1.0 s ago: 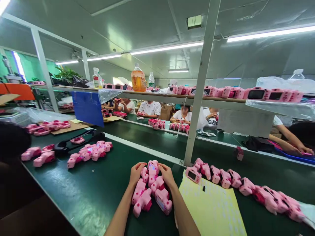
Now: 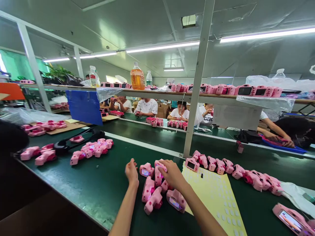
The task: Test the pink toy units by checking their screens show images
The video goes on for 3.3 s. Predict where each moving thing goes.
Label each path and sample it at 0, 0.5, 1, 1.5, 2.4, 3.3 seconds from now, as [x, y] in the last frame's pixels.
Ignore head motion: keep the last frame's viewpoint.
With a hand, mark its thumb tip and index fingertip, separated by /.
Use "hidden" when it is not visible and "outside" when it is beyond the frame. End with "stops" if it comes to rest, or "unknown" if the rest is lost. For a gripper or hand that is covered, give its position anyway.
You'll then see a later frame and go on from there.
pink toy camera: [154, 201] [154, 201] [154, 201] [154, 201] [154, 201] [167, 208]
pink toy camera: [148, 189] [149, 188] [150, 187] [141, 191] [143, 188] [143, 185]
left hand: [137, 157]/[135, 157] [149, 187]/[148, 180] [154, 189]/[151, 179] [141, 197]/[136, 179] [137, 192]/[142, 183] [172, 217]/[165, 192]
right hand: [158, 170]/[157, 164] [179, 208]/[176, 189] [180, 201]/[179, 187] [157, 177]/[160, 173] [181, 181]/[181, 177] [166, 176]/[170, 173]

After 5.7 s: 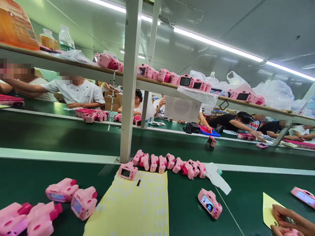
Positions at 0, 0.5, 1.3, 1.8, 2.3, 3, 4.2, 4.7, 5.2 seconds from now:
pink toy camera: hidden hidden [134, 138] [134, 142] [131, 144] [131, 144] [126, 147] [114, 201] [115, 202]
pink toy camera: hidden hidden [173, 147] [174, 149] [174, 149] [173, 149] [162, 155] [145, 204] [148, 200]

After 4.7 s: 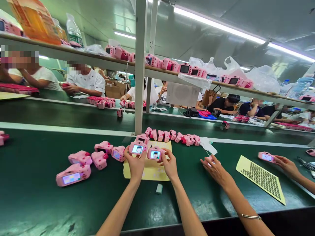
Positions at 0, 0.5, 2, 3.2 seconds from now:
pink toy camera: [138, 149] [139, 150] [141, 159] [141, 162]
pink toy camera: [156, 154] [157, 154] [161, 160] [161, 159]
left hand: [140, 145]/[134, 141] [140, 146]/[135, 143] [145, 157]/[138, 152] [144, 159]/[138, 154]
right hand: [210, 163]/[208, 164] [161, 154]/[160, 151] [165, 157]/[166, 155] [166, 157]/[166, 155]

